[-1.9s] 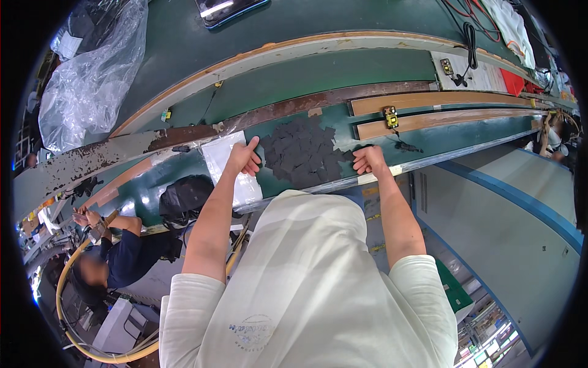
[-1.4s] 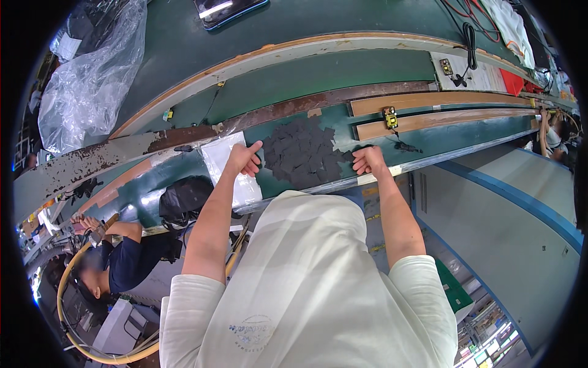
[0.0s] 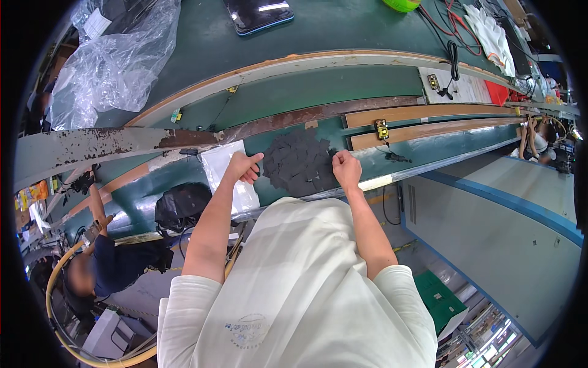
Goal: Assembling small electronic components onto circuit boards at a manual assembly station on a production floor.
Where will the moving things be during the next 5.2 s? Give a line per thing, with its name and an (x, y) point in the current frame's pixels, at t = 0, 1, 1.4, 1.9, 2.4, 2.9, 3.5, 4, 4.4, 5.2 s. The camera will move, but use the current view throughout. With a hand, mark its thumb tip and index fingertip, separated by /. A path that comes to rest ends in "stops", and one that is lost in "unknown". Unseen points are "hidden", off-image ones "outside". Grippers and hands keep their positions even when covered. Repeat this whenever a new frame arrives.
circuit board in black housing with cable: hidden hidden hidden hidden hidden (319, 129) (352, 175) (341, 187) (340, 187) (344, 175)
left hand: (262, 154)/(254, 171) (263, 155)/(255, 171) (259, 153)/(255, 171) (236, 84)/(227, 77) (297, 80)/(290, 69) (310, 146)/(313, 125) (339, 168)/(342, 158) (327, 167)/(329, 156) (323, 166)/(328, 154) (323, 166)/(328, 149)
right hand: (336, 156)/(337, 157) (341, 154)/(342, 155) (341, 136)/(342, 138) (339, 176)/(340, 178) (332, 171)/(333, 172) (340, 155)/(341, 158) (363, 158)/(357, 162) (345, 173)/(333, 179) (344, 172)/(333, 180) (332, 172)/(344, 164)

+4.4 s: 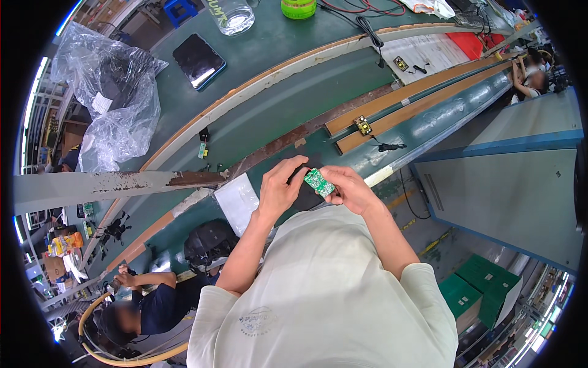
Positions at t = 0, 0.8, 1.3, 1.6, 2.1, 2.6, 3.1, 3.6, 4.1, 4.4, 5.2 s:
circuit board in black housing with cable: (319, 182) (318, 170) (313, 157) (339, 156) (348, 124) (354, 129) stops
circuit board in black housing with cable: (203, 144) (203, 144) (203, 144) (203, 144) (237, 136) (268, 130) (280, 142) (309, 160) (308, 169) (308, 164) (316, 166)
left hand: (303, 170)/(304, 159) (305, 170)/(304, 155) (314, 162)/(309, 149) (317, 164)/(315, 158) (213, 134)/(217, 131) (273, 153)/(268, 146) (289, 164)/(287, 149) (305, 167)/(306, 161) (299, 165)/(298, 157) (301, 169)/(299, 159) (319, 169)/(320, 161)
right hand: (323, 169)/(317, 180) (309, 172)/(319, 163) (317, 172)/(320, 152) (338, 162)/(338, 149) (346, 135)/(349, 127) (320, 161)/(322, 154) (303, 154)/(299, 150) (319, 149)/(320, 152) (303, 173)/(307, 176) (304, 167)/(313, 164) (320, 175)/(319, 163)

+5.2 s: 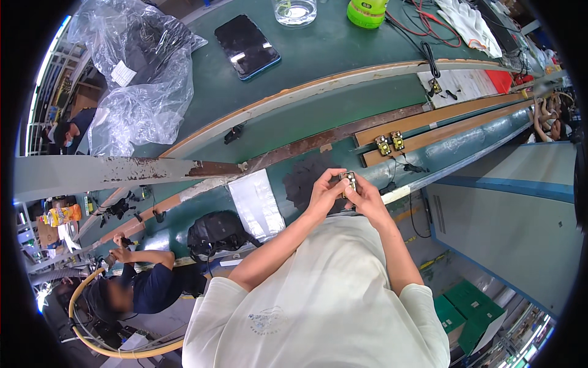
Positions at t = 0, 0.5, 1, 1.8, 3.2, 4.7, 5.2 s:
circuit board in black housing with cable: (348, 181) (363, 159) (389, 139) stops
circuit board in black housing with cable: hidden hidden hidden (285, 137) (342, 187) (351, 181) (375, 151)
left hand: (345, 181)/(345, 173) (320, 173)/(315, 163) (242, 148)/(237, 138) (273, 147)/(274, 139) (326, 178)/(329, 169) (345, 180)/(344, 169) (290, 173)/(276, 156)
right hand: (345, 188)/(345, 174) (361, 170)/(365, 160) (385, 150)/(391, 150) (342, 173)/(346, 173) (339, 190)/(347, 182) (346, 191)/(347, 174) (371, 156)/(379, 148)

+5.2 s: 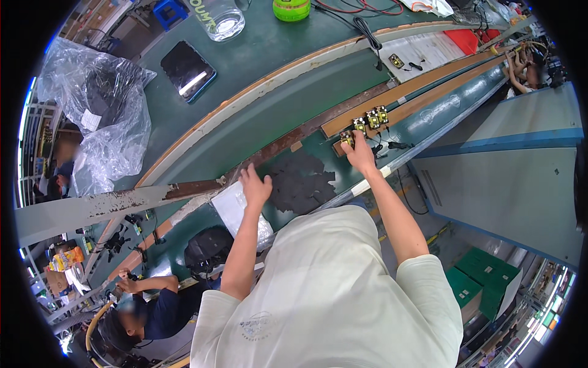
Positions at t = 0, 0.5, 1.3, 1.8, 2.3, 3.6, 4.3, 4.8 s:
circuit board in black housing with cable: (382, 115) (382, 115) (404, 103) stops
circuit board in black housing with cable: (373, 120) (373, 120) (397, 107) stops
circuit board in black housing with cable: (360, 125) (360, 126) (389, 111) stops
circuit board in black housing with cable: (346, 139) (350, 132) (380, 115) stops
small black insulating pad: hidden hidden hidden hidden (332, 176) (325, 146) (322, 147) (341, 163)
left hand: (269, 177)/(252, 164) (278, 187)/(251, 167) unknown
right hand: (344, 144)/(351, 135) (346, 143)/(351, 134) (349, 151)/(348, 141) (332, 179)/(336, 177) (333, 173)/(336, 181) (319, 158)/(322, 158) (322, 147)/(325, 146) (337, 166)/(341, 169)

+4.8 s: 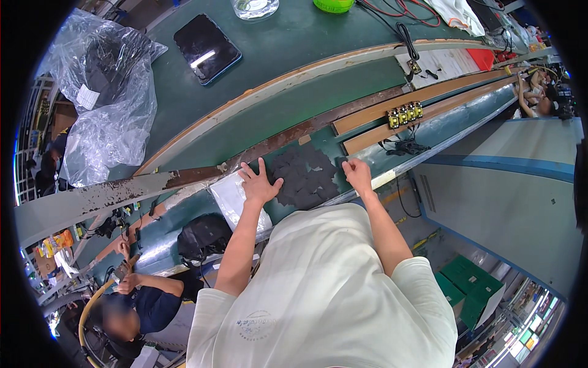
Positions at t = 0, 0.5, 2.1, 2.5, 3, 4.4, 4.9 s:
left hand: (280, 181)/(258, 159) (293, 195)/(272, 164) (294, 196)/(279, 160) (298, 203)/(285, 161) (301, 194)/(284, 160) (299, 194)/(283, 160) (290, 199)/(284, 161)

